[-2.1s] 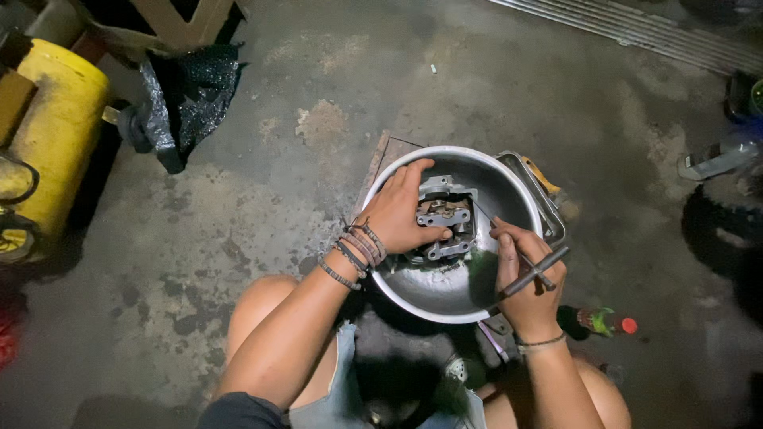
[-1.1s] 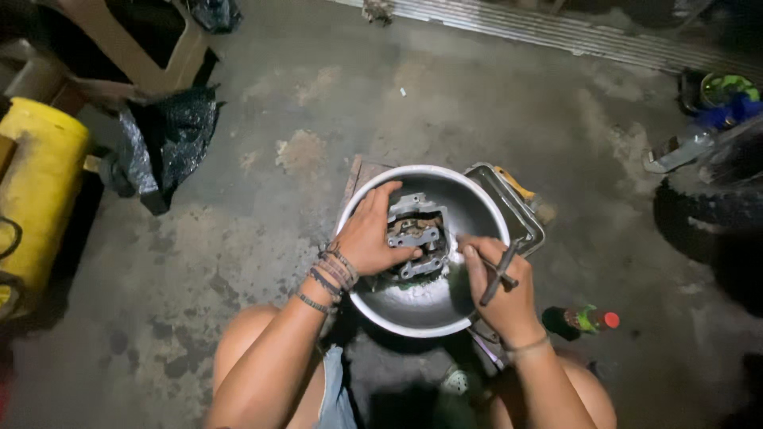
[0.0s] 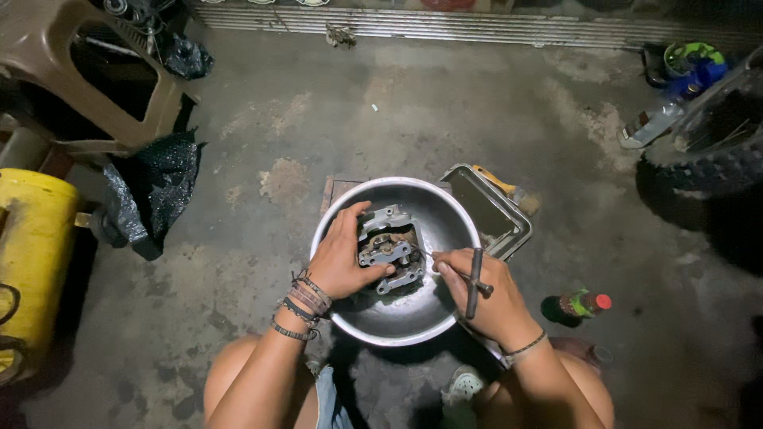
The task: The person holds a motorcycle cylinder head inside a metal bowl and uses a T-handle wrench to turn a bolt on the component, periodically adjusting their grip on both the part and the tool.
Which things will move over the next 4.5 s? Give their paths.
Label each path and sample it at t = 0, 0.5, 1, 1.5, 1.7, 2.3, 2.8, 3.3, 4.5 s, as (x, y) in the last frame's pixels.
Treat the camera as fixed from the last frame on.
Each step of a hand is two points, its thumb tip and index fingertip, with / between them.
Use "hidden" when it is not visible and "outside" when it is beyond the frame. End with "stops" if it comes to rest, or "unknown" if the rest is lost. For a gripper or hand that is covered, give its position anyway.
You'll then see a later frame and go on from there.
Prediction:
motorcycle cylinder head: (387, 249) (391, 253) (392, 251) (395, 254) (395, 254) (396, 263) (394, 261) (399, 259) (402, 261)
T-handle wrench: (461, 274) (471, 269) (468, 266) (474, 271) (473, 294) (472, 282) (473, 280) (481, 325) (495, 252)
left hand: (392, 272)/(371, 203) (389, 276)/(375, 204) (392, 252)/(376, 207) (394, 247)/(385, 216) (394, 245)/(385, 222) (398, 257)/(373, 243) (398, 252)/(370, 240) (406, 250)/(373, 226) (408, 263)/(379, 231)
right hand: (441, 263)/(432, 266) (447, 256)/(442, 265) (448, 256)/(442, 260) (447, 259)/(447, 270) (445, 280)/(446, 290) (438, 271)/(440, 283) (448, 268)/(449, 279) (443, 313)/(442, 317) (467, 252)/(467, 257)

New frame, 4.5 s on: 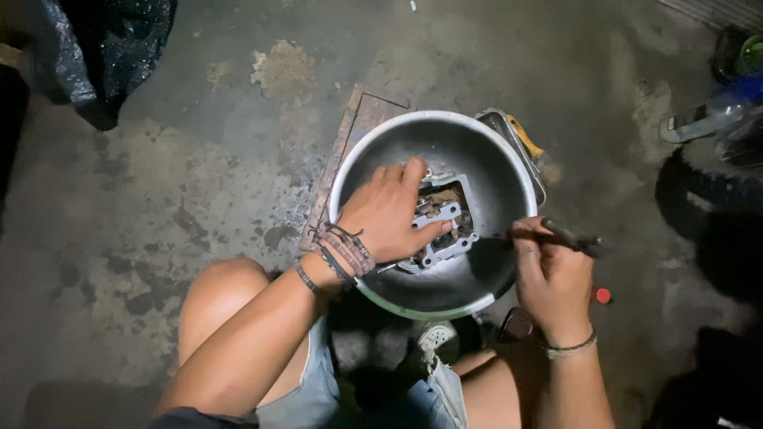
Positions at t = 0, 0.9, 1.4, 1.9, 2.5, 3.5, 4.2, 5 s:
motorcycle cylinder head: (439, 220) (453, 136) (426, 133) (424, 140) (435, 156) (434, 143) (425, 152) (438, 171)
T-handle wrench: (551, 238) (588, 332) (498, 326) (543, 238) (564, 190) (471, 300) (559, 272) (559, 287)
left hand: (446, 226)/(419, 177) (432, 138)/(372, 115) (417, 141)/(346, 105) (424, 146)/(354, 106) (444, 157)/(376, 113) (428, 140)/(364, 108) (430, 152)/(362, 109) (446, 168)/(381, 116)
right hand: (518, 229)/(512, 233) (573, 300)/(550, 268) (465, 285)/(464, 267) (497, 201)/(493, 213) (515, 164)/(511, 184) (442, 258)/(445, 267) (525, 222)/(507, 229) (505, 242)/(497, 255)

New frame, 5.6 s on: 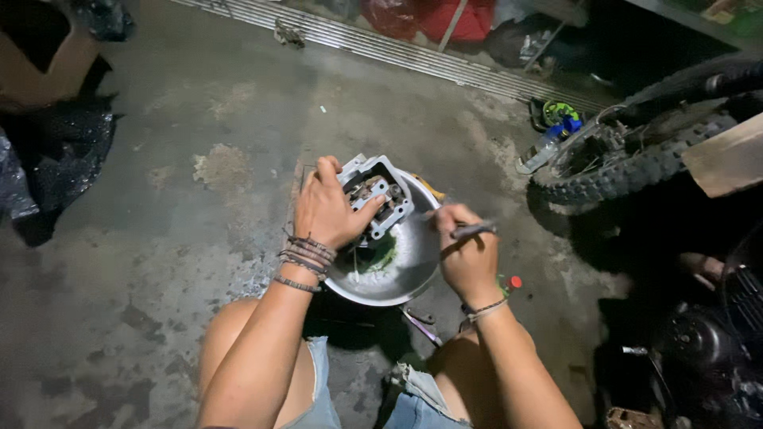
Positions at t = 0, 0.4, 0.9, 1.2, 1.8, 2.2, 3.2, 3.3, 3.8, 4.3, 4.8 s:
motorcycle cylinder head: (376, 198) (379, 206) (379, 216) (380, 215) (381, 218) (382, 226) stops
T-handle wrench: (465, 229) (463, 237) (454, 244) (448, 248) (447, 238) (449, 214) (452, 192) (451, 193) (455, 193) (447, 204) (448, 200)
left hand: (384, 202)/(338, 172) (391, 211)/(351, 180) (390, 219)/(358, 188) (389, 215)/(356, 187) (389, 208)/(355, 188) (387, 211)/(353, 195) (387, 216)/(356, 199) stops
right hand: (443, 209)/(431, 224) (451, 217)/(433, 227) (438, 227)/(425, 236) (425, 230)/(418, 244) (426, 227)/(420, 238) (425, 209)/(426, 219) (432, 189)/(429, 197) (434, 194)/(431, 201) (438, 190)/(433, 199) (430, 200)/(425, 214) (429, 197)/(425, 205)

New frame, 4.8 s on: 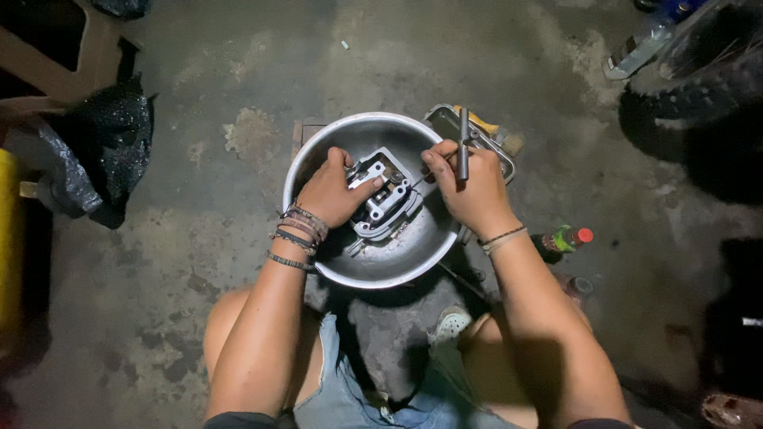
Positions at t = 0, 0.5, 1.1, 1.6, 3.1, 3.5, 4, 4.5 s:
T-handle wrench: (453, 153) (457, 149) (463, 157) (455, 170) (436, 205) (430, 206) (446, 197) (454, 187)
right hand: (426, 153)/(425, 163) (429, 148)/(429, 157) (437, 156)/(433, 166) (428, 173)/(425, 177) (408, 205)/(405, 209) (401, 208)/(398, 213) (411, 193)/(409, 207) (424, 186)/(423, 191)

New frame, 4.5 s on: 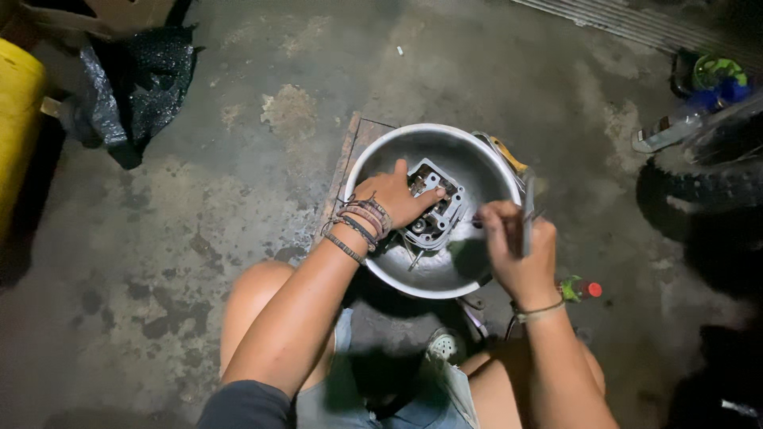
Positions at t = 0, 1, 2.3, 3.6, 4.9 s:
T-handle wrench: (514, 218) (499, 246) (525, 220) (567, 201) (486, 249)
left hand: (442, 188)/(402, 173) (442, 189)/(403, 174) (431, 190)/(414, 169) (360, 190)/(381, 173) (417, 246)/(414, 172)
right hand: (485, 210)/(480, 214) (468, 231)/(464, 239) (533, 200)/(511, 210) (579, 180)/(559, 189) (457, 237)/(454, 248)

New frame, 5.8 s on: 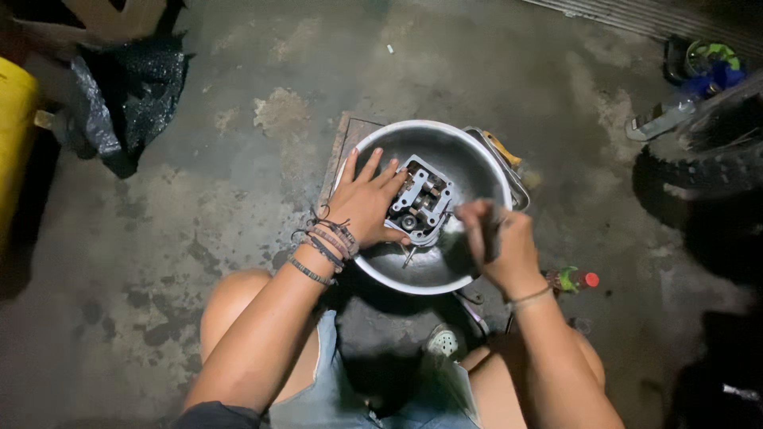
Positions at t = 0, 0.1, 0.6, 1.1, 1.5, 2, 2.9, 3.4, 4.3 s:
motorcycle cylinder head: (418, 203) (420, 201) (422, 200) (421, 201) (421, 201) (421, 200) (400, 195) (402, 199) (408, 203)
T-handle wrench: (485, 225) (474, 237) (504, 195) (494, 222) (508, 157) (494, 151) (478, 143) (457, 150) (456, 133)
left hand: (409, 245)/(404, 171) (410, 246)/(404, 171) (411, 244)/(405, 172) (410, 246)/(404, 172) (409, 244)/(404, 172) (413, 239)/(405, 170) (459, 311)/(455, 240) (455, 300)/(456, 247) (463, 298)/(465, 249)
right hand: (458, 215)/(459, 222) (444, 228)/(447, 237) (479, 189)/(474, 199) (458, 214)/(457, 222) (486, 149)/(487, 162) (474, 158)/(486, 182) (450, 128)/(452, 154) (427, 146)/(436, 163) (428, 137)/(431, 163)

